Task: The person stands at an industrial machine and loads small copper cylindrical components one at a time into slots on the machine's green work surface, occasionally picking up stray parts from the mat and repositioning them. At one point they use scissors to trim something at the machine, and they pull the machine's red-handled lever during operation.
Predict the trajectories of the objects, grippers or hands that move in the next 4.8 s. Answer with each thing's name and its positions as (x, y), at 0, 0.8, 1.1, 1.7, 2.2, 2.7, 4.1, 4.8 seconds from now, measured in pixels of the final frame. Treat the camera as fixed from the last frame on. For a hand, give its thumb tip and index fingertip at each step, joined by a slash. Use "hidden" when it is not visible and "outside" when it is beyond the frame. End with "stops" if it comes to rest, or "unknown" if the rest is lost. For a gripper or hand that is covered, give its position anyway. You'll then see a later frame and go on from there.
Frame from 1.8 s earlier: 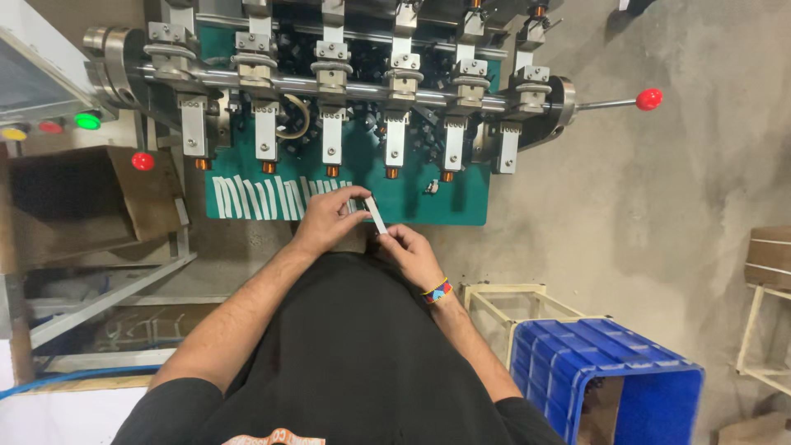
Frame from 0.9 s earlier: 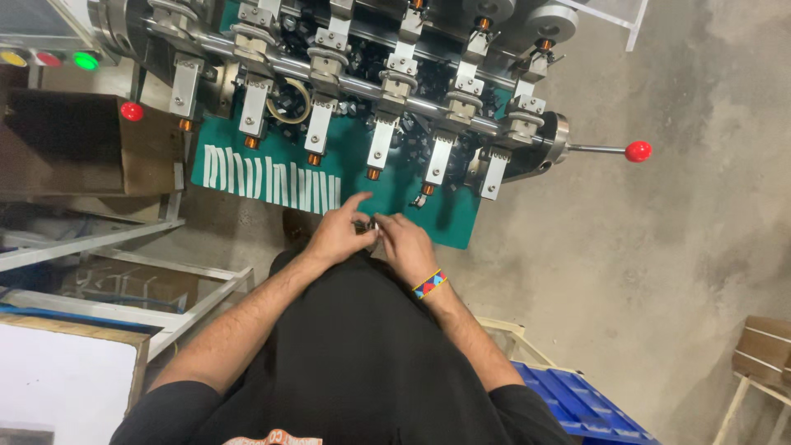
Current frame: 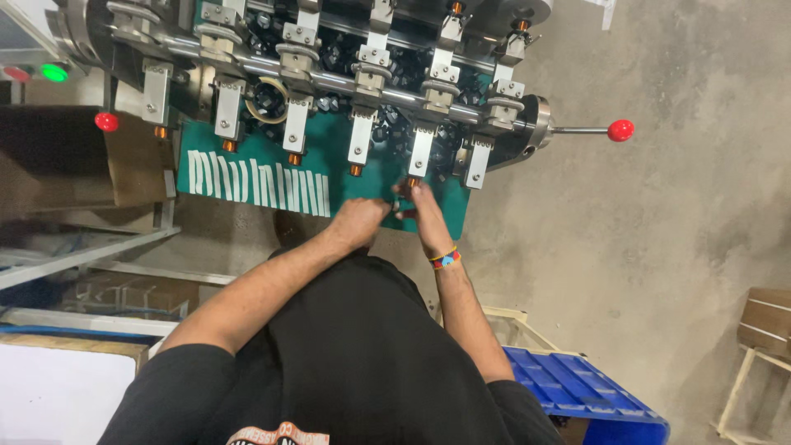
small copper coil on black bobbin: (414, 183) (308, 196) (313, 201) (285, 201) (276, 201) (312, 196) (327, 197) (293, 203)
white tape strip: (326, 193) (326, 193) (326, 193) (326, 193) (309, 221) (325, 196) (337, 207) (303, 204)
left hand: (375, 224)/(383, 217) (328, 216)/(335, 192) (330, 219)/(336, 197) (297, 214)/(287, 201) (298, 213)/(288, 194) (315, 218)/(325, 197) (328, 211)/(330, 190) (285, 205)/(305, 199)
right hand: (419, 191)/(403, 187) (344, 227)/(347, 227) (357, 205)/(351, 218) (331, 185)/(335, 166) (315, 209)/(317, 203) (333, 212)/(339, 198) (346, 224)/(347, 228) (309, 204)/(311, 194)

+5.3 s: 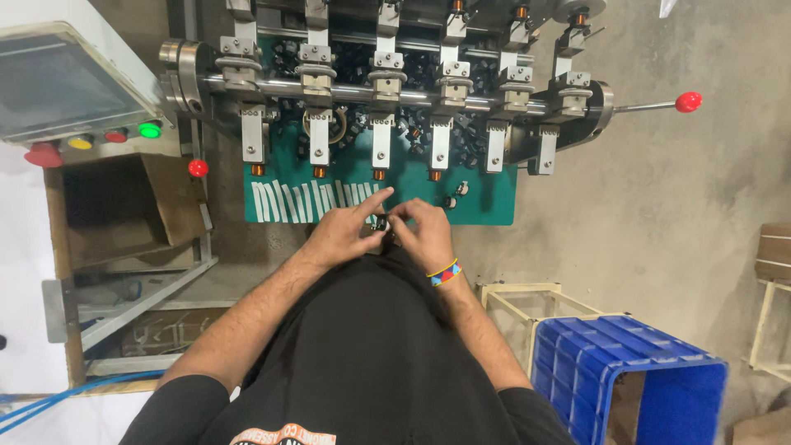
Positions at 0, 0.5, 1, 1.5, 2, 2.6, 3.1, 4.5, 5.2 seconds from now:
small copper coil on black bobbin: (381, 224) (457, 223) (469, 199) stops
small copper coil on black bobbin: (435, 176) (435, 176) (433, 175) (415, 232) (385, 224) (367, 192) (364, 229) (394, 221) (423, 224)
white tape strip: (379, 199) (379, 199) (379, 199) (379, 199) (379, 199) (379, 199) (379, 199) (396, 218) (421, 224)
left hand: (381, 236)/(387, 186) (425, 192)/(421, 173) (416, 207)/(419, 202) (404, 242)/(414, 225) (382, 231)/(386, 209) (370, 204)/(360, 192) (368, 239)/(354, 225) (391, 231)/(397, 206) (411, 217)/(394, 198)
right hand: (393, 218)/(394, 213) (455, 217)/(460, 213) (441, 189)/(433, 180) (418, 218)/(424, 246) (406, 225)/(406, 225) (379, 228)/(371, 229) (361, 178)/(363, 170) (405, 207)/(401, 198) (420, 226)/(421, 213)

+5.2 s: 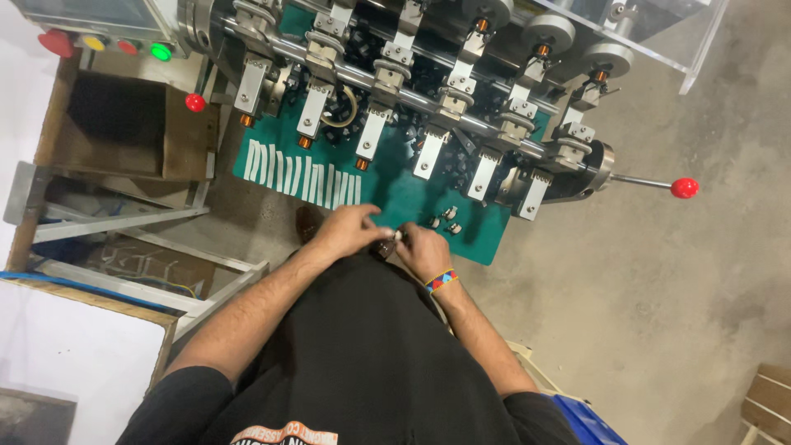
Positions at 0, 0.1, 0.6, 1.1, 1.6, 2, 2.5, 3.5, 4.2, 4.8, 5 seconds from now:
small copper coil on black bobbin: (398, 235) (415, 226) (418, 219) (421, 213) stops
small copper coil on black bobbin: (362, 163) (362, 163) (362, 163) (346, 217) (370, 213) (384, 195) (319, 207) (357, 193) (378, 214) (381, 216) (373, 224)
white tape strip: (358, 190) (358, 190) (358, 190) (358, 190) (358, 190) (358, 190) (358, 190) (365, 208) (385, 215) (377, 212) hidden
left hand: (389, 224)/(379, 202) (371, 177)/(361, 163) (376, 191)/(381, 187) (333, 224)/(348, 205) (364, 220)/(377, 200) (379, 206)/(378, 189) (323, 218)/(314, 202) (354, 207)/(360, 183) (368, 220)/(380, 211) (367, 220)/(377, 187) (362, 227)/(377, 203)
right hand: (397, 237)/(402, 225) (412, 225)/(418, 218) (386, 209)/(392, 195) (370, 206)/(358, 233) (391, 209)/(392, 210) (362, 225)/(355, 240) (350, 172)/(354, 155) (363, 228)/(364, 225) (394, 215)/(390, 212) (380, 229)/(384, 208) (368, 232)/(371, 215)

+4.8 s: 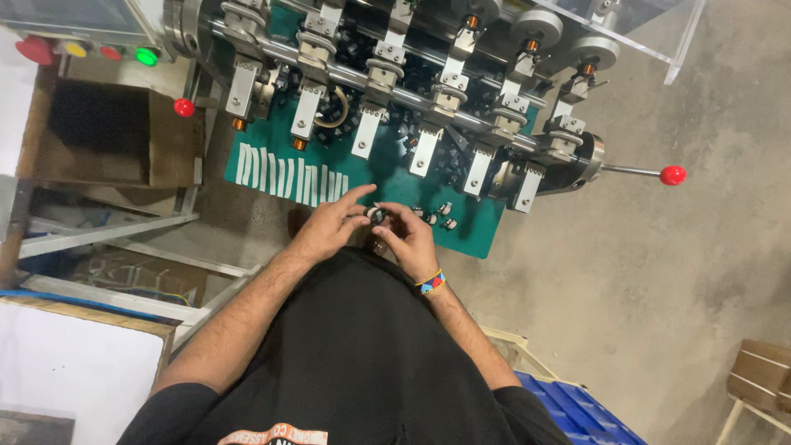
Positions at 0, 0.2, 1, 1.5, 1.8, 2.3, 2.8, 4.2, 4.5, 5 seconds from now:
small copper coil on black bobbin: (377, 216) (370, 225) (431, 217) stops
small copper coil on black bobbin: (299, 143) (299, 143) (304, 145) (303, 208) (325, 175) (364, 182) (303, 186) (323, 177) (334, 181) (365, 193)
white tape strip: (345, 185) (345, 185) (345, 185) (345, 185) (345, 185) (345, 185) (345, 185) (330, 201) (345, 201) (370, 201)
left hand: (364, 221)/(372, 188) (359, 228)/(372, 204) (303, 188)/(312, 184) (303, 218)/(317, 200) (333, 192)/(340, 167) (362, 192)/(363, 175) (309, 198)/(293, 180) (325, 193)/(329, 170) (331, 197)/(336, 173) (357, 202)/(363, 185)
right hand: (377, 229)/(380, 208) (365, 233)/(367, 216) (316, 153)/(309, 152) (334, 198)/(330, 229) (348, 204)/(337, 222) (377, 211)/(368, 226) (347, 193)/(353, 175) (342, 229)/(337, 236) (368, 197)/(349, 218) (386, 209)/(385, 207)

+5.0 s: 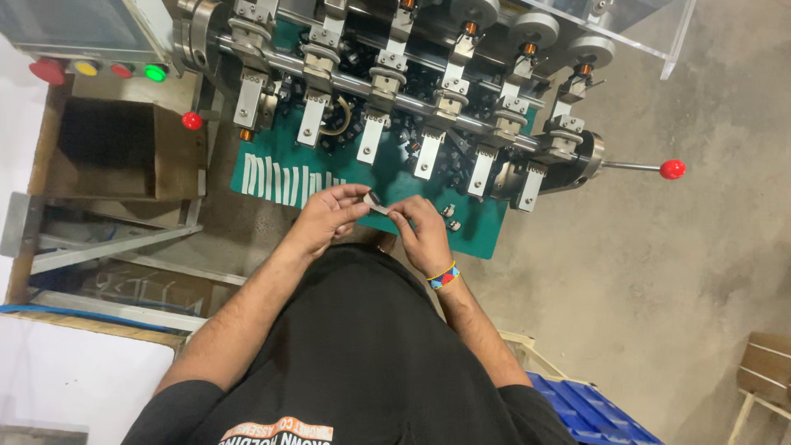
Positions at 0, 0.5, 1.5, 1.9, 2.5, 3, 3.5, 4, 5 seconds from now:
small copper coil on black bobbin: (372, 199) (380, 228) (407, 201) stops
small copper coil on black bobbin: (246, 135) (246, 135) (251, 136) (253, 137) (310, 212) (367, 218) (351, 196) (300, 222) (352, 203)
white tape strip: (377, 206) (379, 228) hidden hidden hidden hidden hidden hidden hidden
white tape strip: (344, 183) (344, 183) (344, 183) (344, 183) (344, 183) (344, 183) (344, 183) (344, 183) (360, 216)
left hand: (363, 208)/(369, 192) (373, 233)/(382, 213) (270, 113)/(264, 100) (270, 190)/(284, 176) (307, 222)/(321, 202) (358, 227)/(367, 208) (352, 207)/(344, 194) (308, 229)/(297, 218) (349, 212)/(358, 200)
right hand: (393, 214)/(391, 212) (391, 212)/(393, 195) (398, 198)/(407, 196) (267, 148)/(266, 143) (332, 197)/(333, 231) (389, 199)/(386, 203) (345, 236)/(341, 245) (332, 170)/(334, 166) (374, 231)/(375, 230)

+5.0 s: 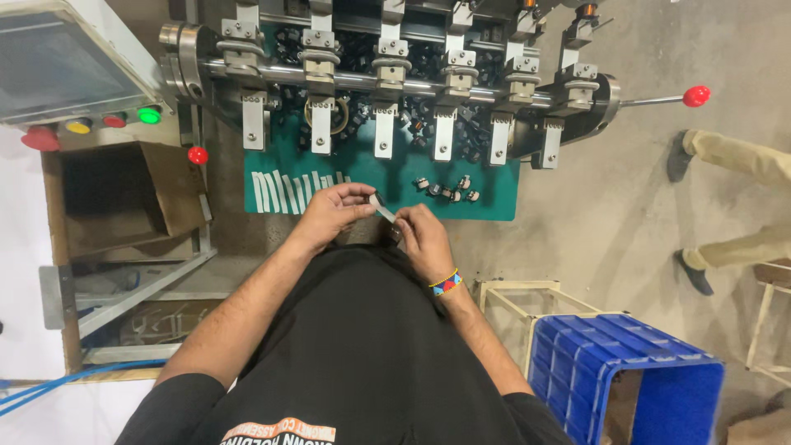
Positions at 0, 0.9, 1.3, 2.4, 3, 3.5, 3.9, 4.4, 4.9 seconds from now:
small copper coil on black bobbin: (371, 199) (425, 226) (430, 223) (465, 203) stops
white tape strip: (383, 210) (433, 226) hidden hidden hidden hidden hidden hidden hidden
roll of masking tape: (326, 115) (326, 115) (326, 115) (349, 124) (334, 115) (281, 113) (286, 121) stops
left hand: (371, 209)/(376, 195) (433, 239)/(432, 204) (439, 231)/(429, 224) (375, 162)/(376, 122) (336, 122)/(341, 114) (309, 123)/(296, 100) (369, 145)/(339, 97) (379, 146)/(375, 109) (368, 134)/(360, 109)
right hand: (400, 223)/(401, 221) (444, 222)/(445, 218) (453, 239)/(449, 220) (443, 271)/(445, 272) (436, 264)/(434, 262) (439, 263)/(436, 262) (442, 267)/(440, 266) stops

